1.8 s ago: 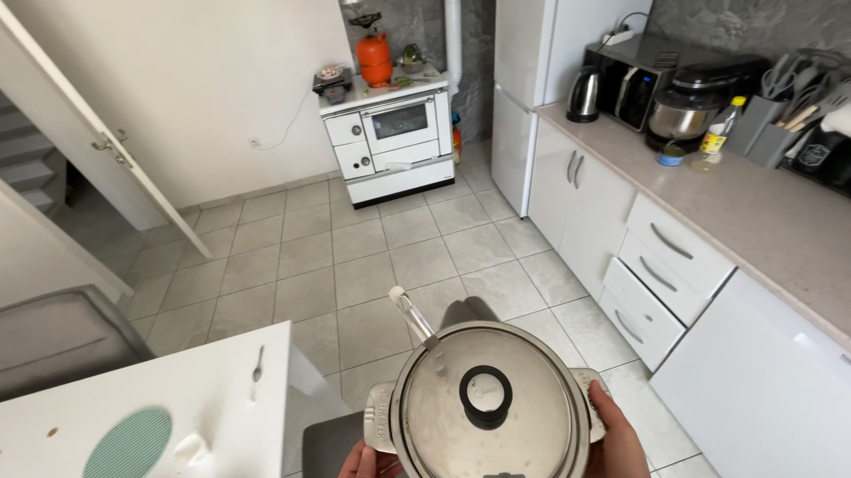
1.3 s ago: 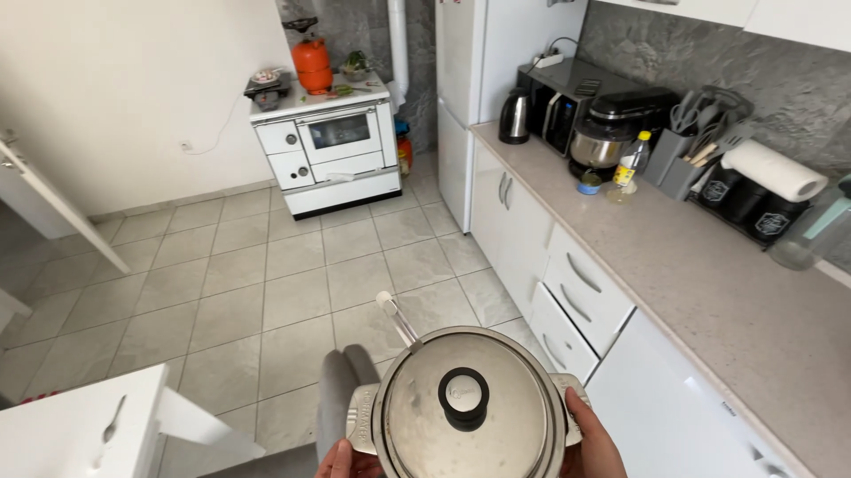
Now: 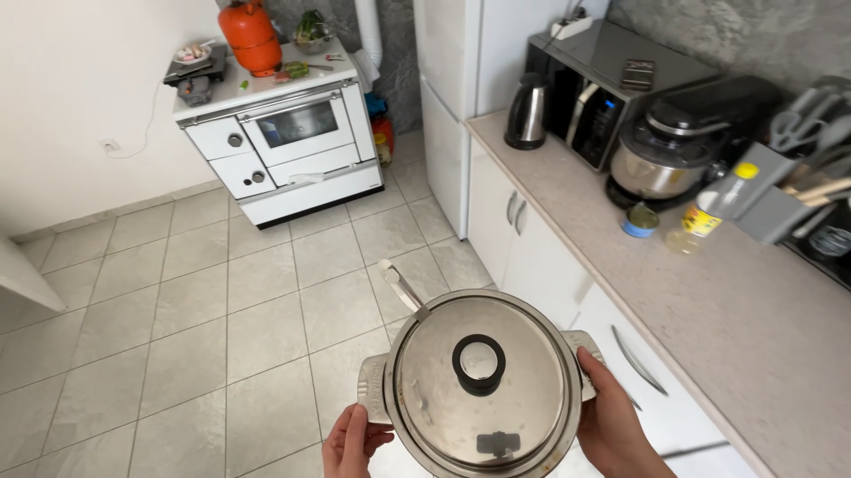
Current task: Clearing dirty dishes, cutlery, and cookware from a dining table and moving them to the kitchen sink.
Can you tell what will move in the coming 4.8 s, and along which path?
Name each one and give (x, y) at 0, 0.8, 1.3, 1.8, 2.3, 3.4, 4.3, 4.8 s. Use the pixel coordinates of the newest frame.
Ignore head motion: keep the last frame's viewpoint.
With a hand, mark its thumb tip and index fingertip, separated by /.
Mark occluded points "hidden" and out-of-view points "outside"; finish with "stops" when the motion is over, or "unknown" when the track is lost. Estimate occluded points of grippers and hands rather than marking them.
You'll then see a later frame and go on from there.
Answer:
large steel pot with lid: (481, 382) (393, 171) (336, 115) (290, 68) (275, 26) outside outside outside
left hand: (359, 406)/(373, 404) (325, 222)/(336, 227) (283, 159)/(291, 165) (244, 105)/(253, 112) (236, 62)/(244, 70) outside outside outside
right hand: (579, 349)/(559, 350) (452, 156)/(440, 163) (387, 104)/(380, 113) (340, 64)/(334, 72) (319, 25)/(312, 33) outside outside outside

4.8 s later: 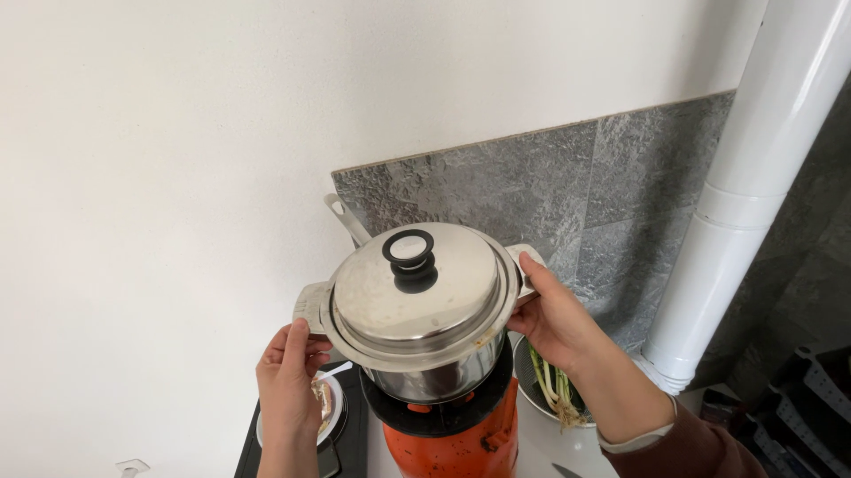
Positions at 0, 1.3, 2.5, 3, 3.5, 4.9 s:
large steel pot with lid: (420, 305) (483, 310) hidden hidden hidden hidden
left hand: (301, 321)/(313, 325) outside unknown
right hand: (521, 258)/(505, 267) outside unknown

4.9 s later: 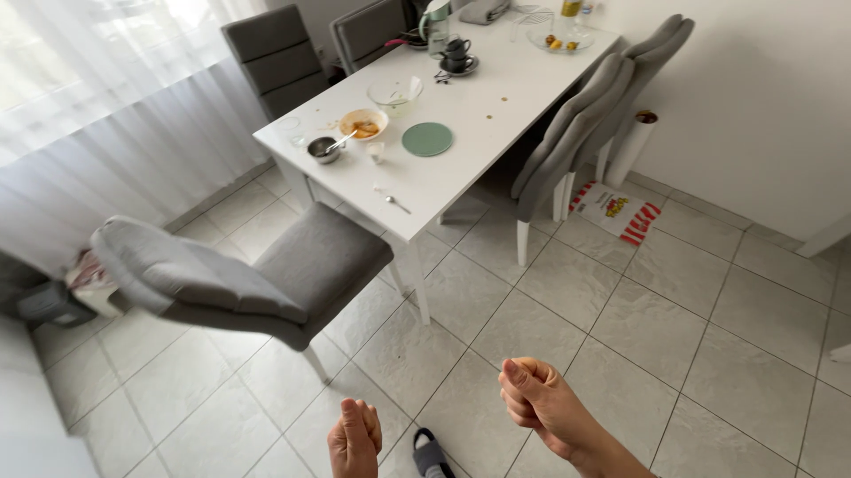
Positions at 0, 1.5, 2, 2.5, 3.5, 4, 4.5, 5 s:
left hand: (344, 402)/(364, 441) (438, 124)/(448, 147) (437, 98)/(445, 119) (428, 76)/(442, 84) (430, 58)/(437, 70) (444, 37)/(440, 58) (445, 42)/(441, 60) (450, 49)/(447, 63)
right hand: (501, 360)/(539, 391) (546, 87)/(557, 108) (542, 61)/(551, 81) (525, 34)/(512, 45) (497, 13)/(488, 25) (470, 25)/(465, 40) (464, 22)/(459, 39) (466, 35)/(463, 46)

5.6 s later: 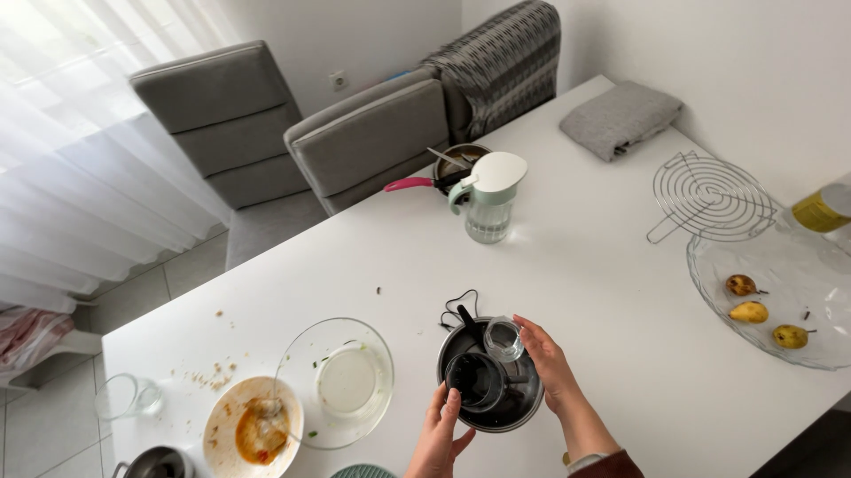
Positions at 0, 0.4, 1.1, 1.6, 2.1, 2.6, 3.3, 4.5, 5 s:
metal bowl stacked with dark cups and a glass: (491, 374) (423, 458) outside outside outside outside outside outside outside
left hand: (453, 390)/(451, 380) outside/(379, 469) outside outside outside outside unknown
right hand: (521, 329)/(512, 319) (447, 414)/(440, 390) outside outside outside outside outside outside outside

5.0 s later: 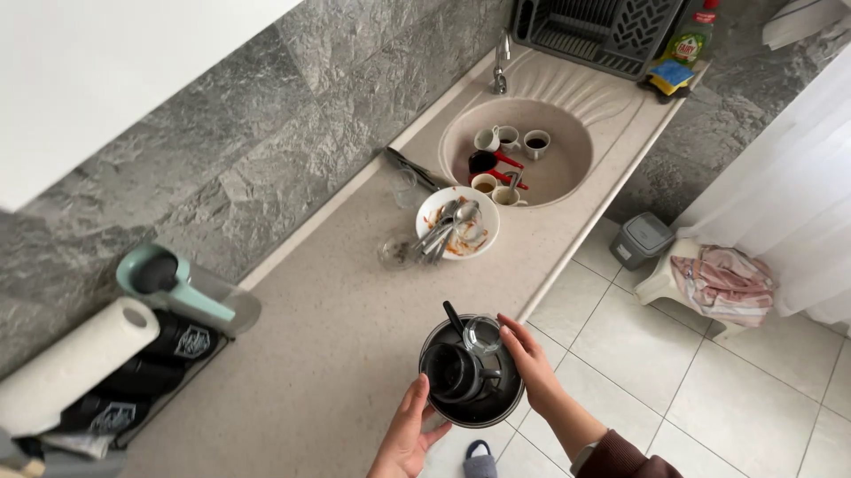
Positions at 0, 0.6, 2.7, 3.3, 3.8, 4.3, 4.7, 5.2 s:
metal bowl stacked with dark cups and a glass: (471, 370) (445, 321) hidden hidden hidden hidden hidden hidden
left hand: (422, 375)/(435, 372) (399, 316)/(406, 324) (574, 328)/(574, 307) outside outside outside outside outside
right hand: (502, 329)/(496, 317) (472, 287)/(470, 281) (745, 425)/(724, 405) outside outside outside outside outside

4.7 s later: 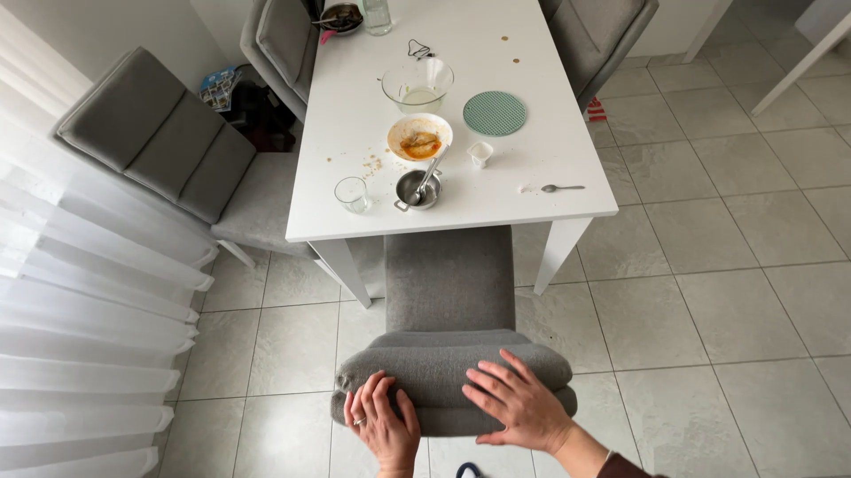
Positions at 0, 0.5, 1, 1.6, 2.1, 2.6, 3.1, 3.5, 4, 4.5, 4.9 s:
grey upholstered dining chair: (452, 352) (454, 318) (445, 281) (436, 257) (434, 250) (428, 228) stops
small steel pot with spoons: (418, 190) (418, 190) (418, 190) (418, 190) (418, 190) (418, 190) (418, 190) (416, 196) (419, 180) (434, 162) (439, 160)
left hand: (397, 392)/(392, 381) (405, 329)/(398, 320) (402, 271)/(396, 264) (398, 241)/(391, 237) (387, 236)/(386, 240) (390, 190)/(390, 189) (395, 206)/(386, 221) (392, 222)/(394, 223) (396, 206)/(396, 206) (404, 181)/(408, 181) (366, 186)/(337, 197)
right hand: (472, 444)/(463, 387) (469, 371)/(464, 323) (465, 310)/(459, 268) (464, 275)/(453, 234) (472, 240)/(459, 227) (493, 180)/(483, 181) (484, 163)/(476, 167) (473, 158)/(467, 167) (467, 159)/(460, 165) (457, 155)/(456, 159) (465, 146)/(463, 150)

